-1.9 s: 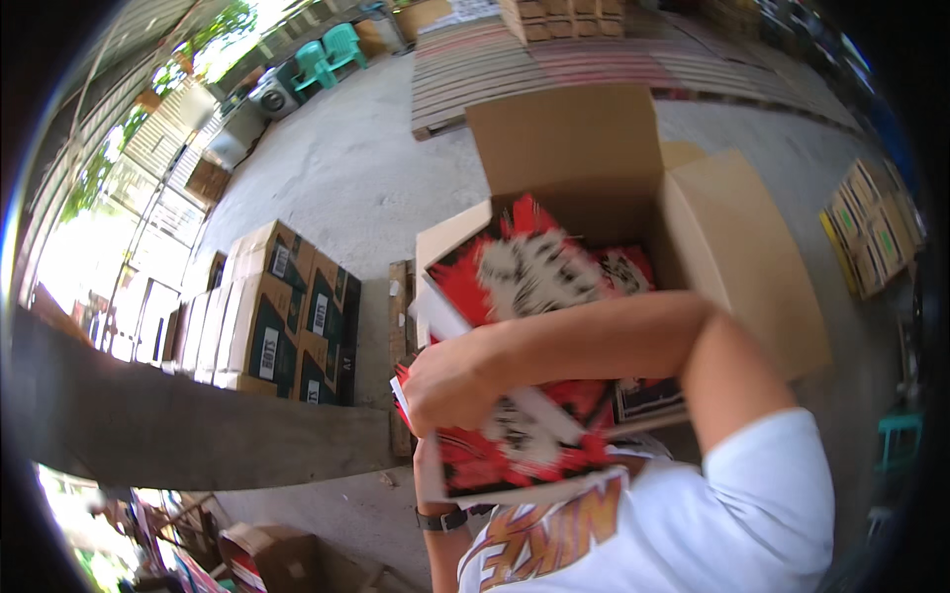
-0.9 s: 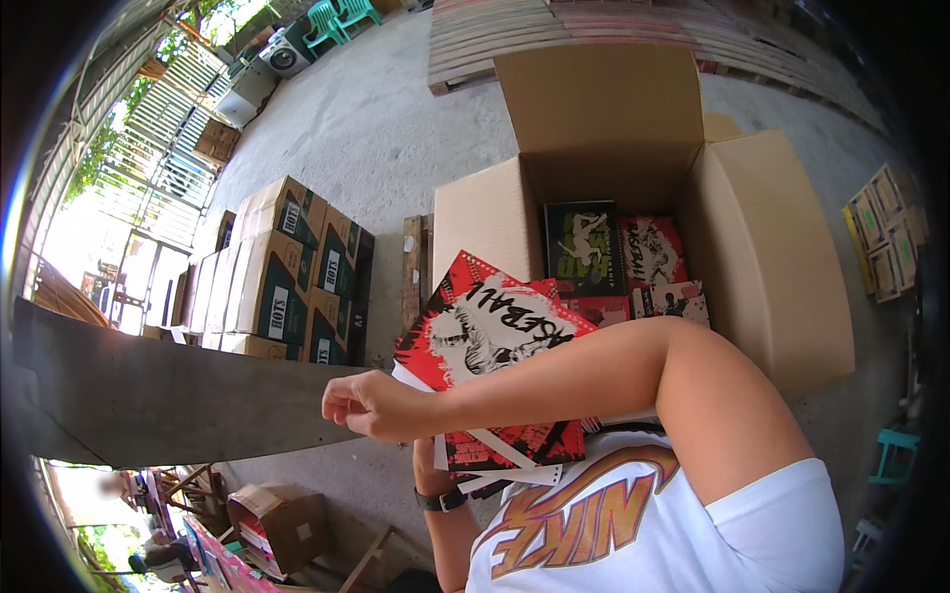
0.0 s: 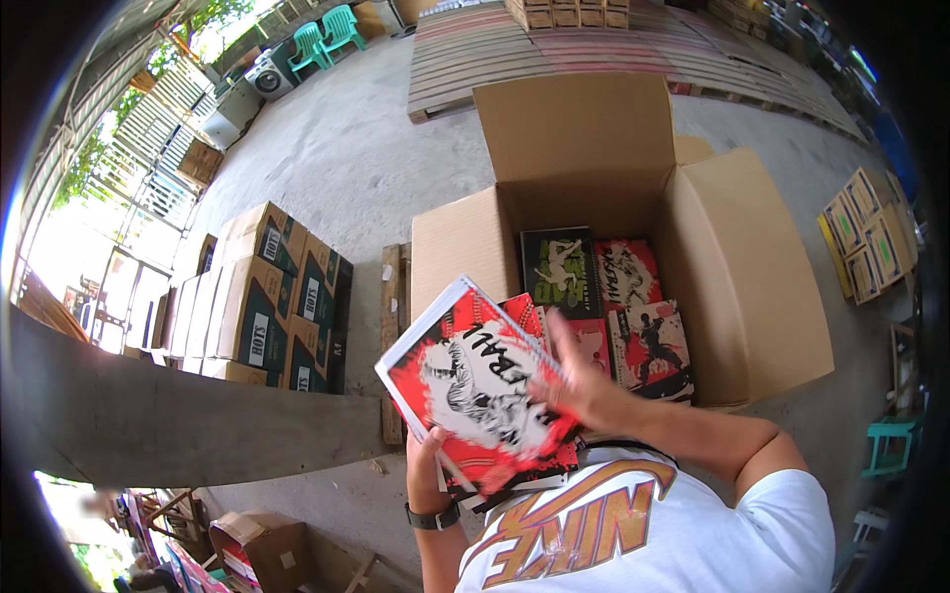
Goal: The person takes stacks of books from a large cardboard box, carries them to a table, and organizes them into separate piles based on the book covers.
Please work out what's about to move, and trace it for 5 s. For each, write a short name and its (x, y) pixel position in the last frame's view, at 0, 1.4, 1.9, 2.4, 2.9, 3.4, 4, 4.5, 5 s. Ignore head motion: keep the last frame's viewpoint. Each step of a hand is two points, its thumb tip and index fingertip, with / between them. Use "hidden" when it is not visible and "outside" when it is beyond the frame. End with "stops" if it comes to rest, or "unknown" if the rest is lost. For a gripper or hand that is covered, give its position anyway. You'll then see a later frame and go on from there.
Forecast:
red baseball notebook stack: (478, 388) hidden hidden hidden (488, 412) (489, 411) (485, 441) outside outside
red baseball notebook stack: (628, 274) (617, 275) (615, 278) (621, 280) (622, 279) (621, 277) (629, 251) (574, 175) outside
right hand: (531, 393)/(553, 312) (618, 274)/(631, 276) (617, 262)/(630, 259) (621, 264)/(632, 260) (626, 269)/(635, 264) (626, 271)/(636, 268) (637, 240)/(649, 233) (621, 214)/(594, 192) (349, 585)/(344, 588)

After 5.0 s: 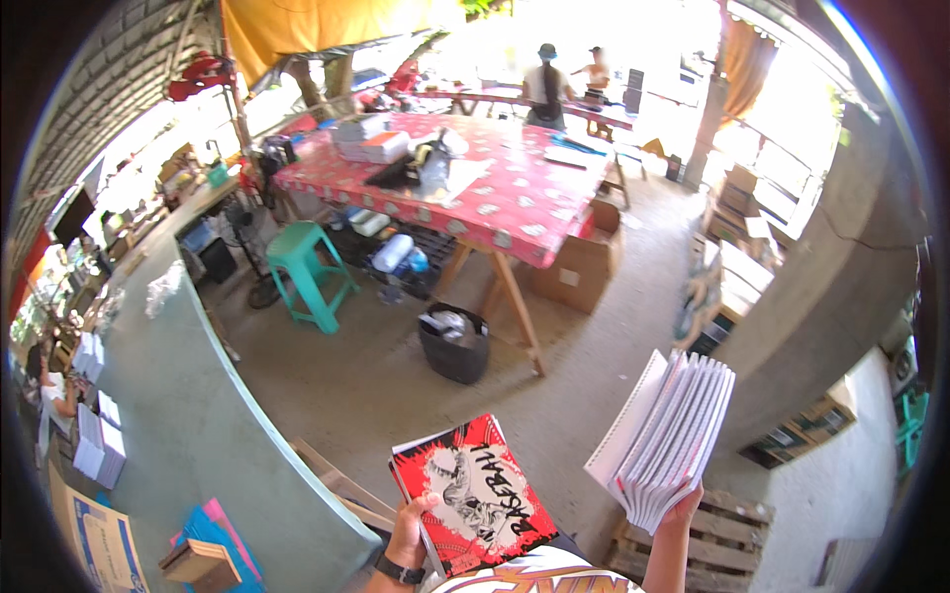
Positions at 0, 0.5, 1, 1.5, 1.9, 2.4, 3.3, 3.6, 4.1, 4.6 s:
red baseball notebook stack: (472, 497) (359, 330) (286, 233) (296, 189) (311, 171) (326, 134) (325, 144) (339, 155) (379, 126) (373, 130)
red baseball notebook stack: (663, 437) (498, 290) (413, 214) (401, 149) (406, 159) (385, 147) stops
left hand: (432, 499)/(441, 483) (339, 388)/(353, 383) (282, 286)/(293, 287) (284, 228)/(290, 233) (296, 202)/(299, 208) (327, 171)/(330, 165) (335, 186)/(341, 178) (336, 148)/(338, 132) (327, 151)/(336, 151) (319, 165)/(329, 166)
right hand: (692, 463)/(680, 446) (515, 291)/(495, 289) (428, 205)/(423, 204) (402, 142)/(403, 141) (401, 152)/(418, 151) (344, 165)/(364, 150) (333, 172)/(341, 157) (357, 166)/(369, 170) (385, 135)/(392, 135) (385, 136)/(394, 142)

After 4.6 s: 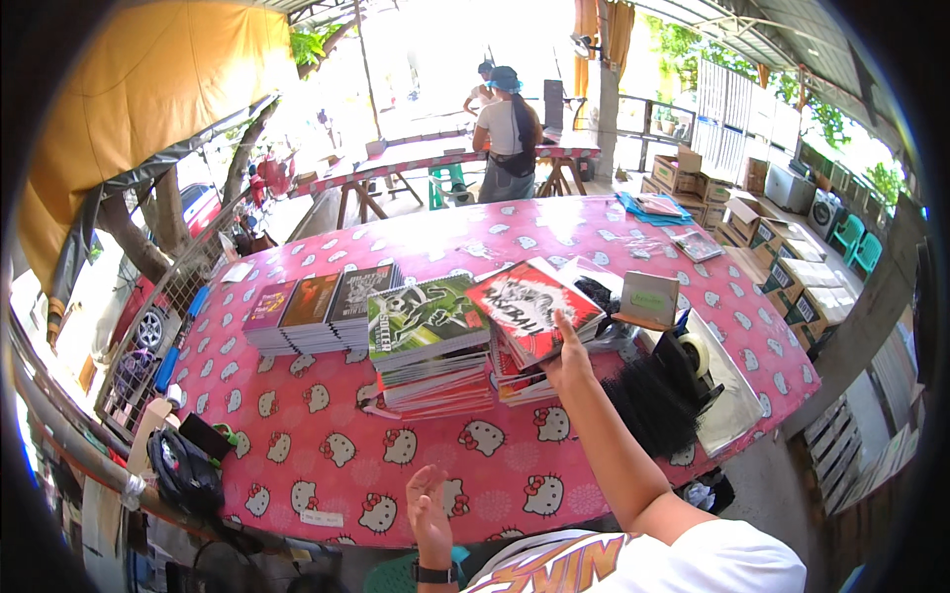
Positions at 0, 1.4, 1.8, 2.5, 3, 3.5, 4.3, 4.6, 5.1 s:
red baseball notebook stack: (531, 311) (507, 301) stops
left hand: (423, 497)/(429, 468) (743, 459)/(749, 438) (807, 479)/(809, 461) (876, 479)/(877, 476) unknown
right hand: (558, 314)/(552, 317) (776, 566)/(783, 549) (811, 558)/(812, 551) unknown

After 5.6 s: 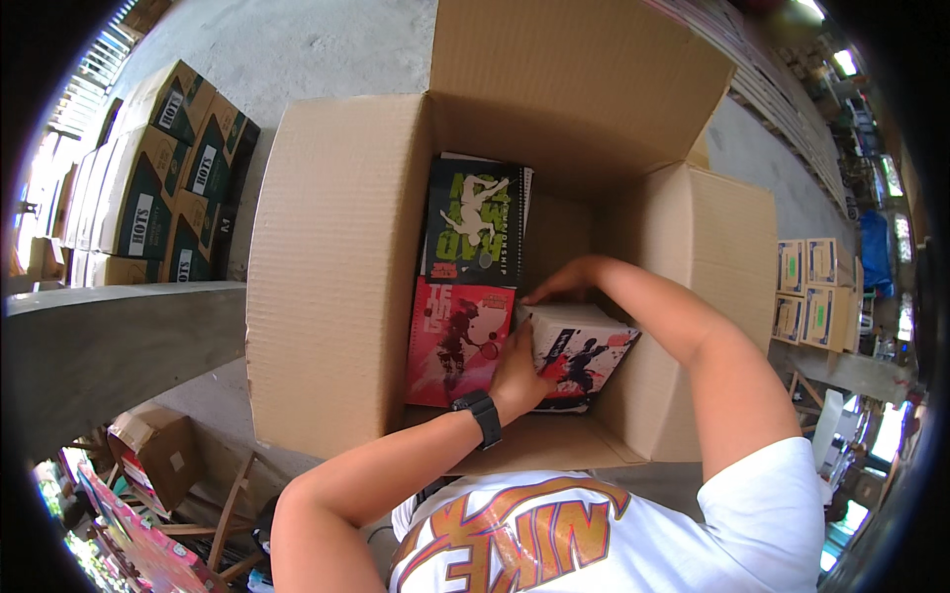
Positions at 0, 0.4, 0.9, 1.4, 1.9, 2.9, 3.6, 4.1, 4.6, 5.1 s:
karate notebook stack: (582, 356) (590, 357) (602, 470) outside outside outside outside outside outside outside
karate notebook stack: hidden (556, 309) (599, 289) (310, 539) (226, 488) outside outside outside outside outside
left hand: (554, 381)/(526, 319) (562, 379)/(534, 323) (559, 469)/(537, 396) outside outside outside outside outside outside outside
right hand: (523, 303)/(536, 313) (554, 331)/(531, 304) (630, 314)/(619, 270) outside/(308, 518) (199, 485)/(200, 475) outside outside outside outside outside

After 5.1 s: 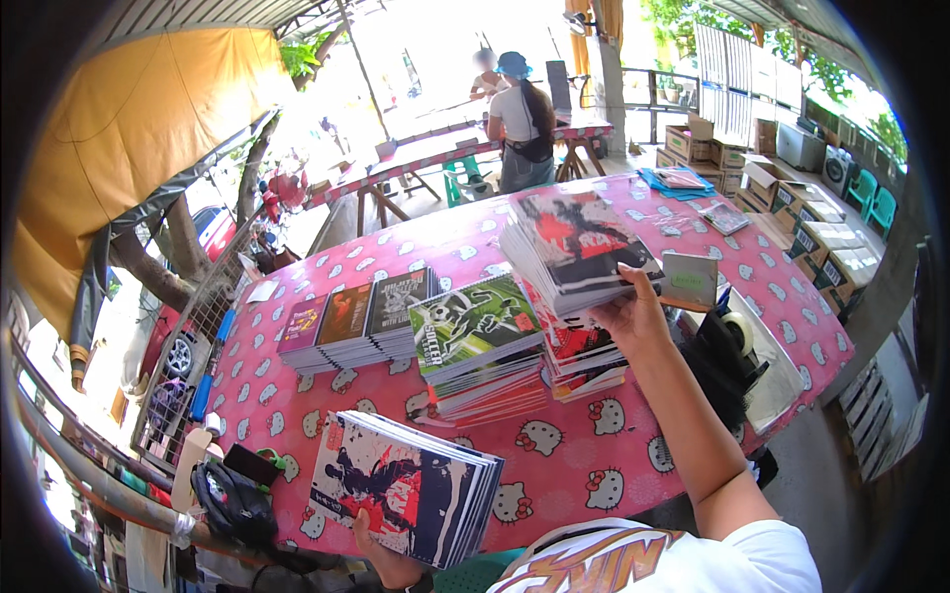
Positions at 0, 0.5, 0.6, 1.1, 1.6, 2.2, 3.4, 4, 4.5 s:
karate notebook stack: (404, 486) (432, 520) (434, 516) (428, 514) (428, 514) (428, 514) (441, 522) (429, 346) (450, 275)
karate notebook stack: (582, 249) (468, 296) (471, 291) (426, 318) (458, 289) (447, 322) stops
left hand: (359, 511)/(375, 484) (407, 528)/(409, 523) (410, 528)/(399, 525) (385, 390)/(411, 368) (405, 299)/(409, 295) (330, 467)/(313, 461) (450, 572)/(404, 553) (372, 373)/(354, 365) (383, 274)/(349, 275)
right hand: (618, 267)/(606, 273) (509, 322)/(512, 321) (510, 328)/(514, 322) (440, 443)/(474, 368) (523, 331)/(503, 320) (470, 481)/(472, 478) (489, 510)/(455, 479) (485, 351)/(480, 293) (572, 249)/(565, 244)

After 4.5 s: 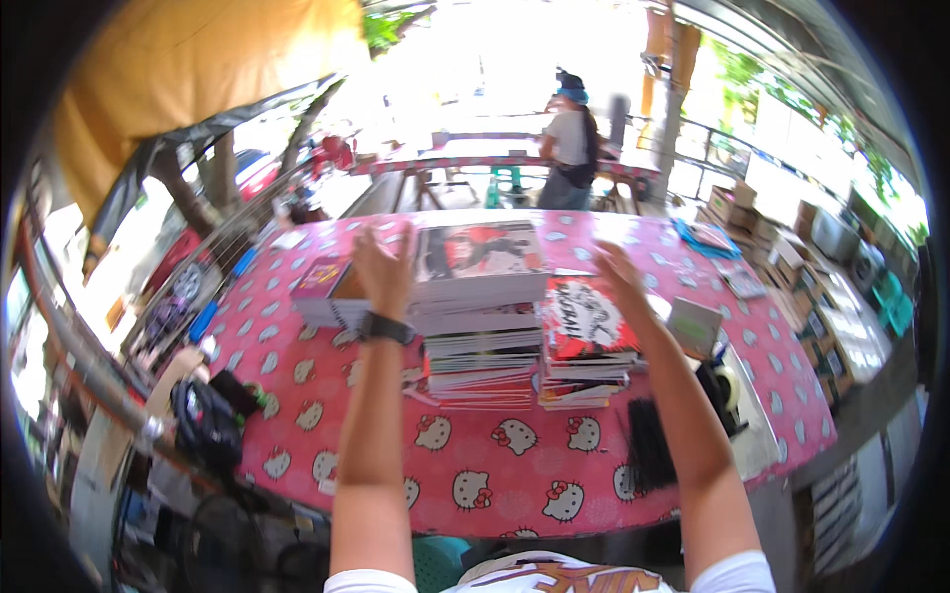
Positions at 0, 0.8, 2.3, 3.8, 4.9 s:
left hand: (420, 238)/(388, 231) outside unknown
right hand: (596, 262)/(591, 260) outside unknown

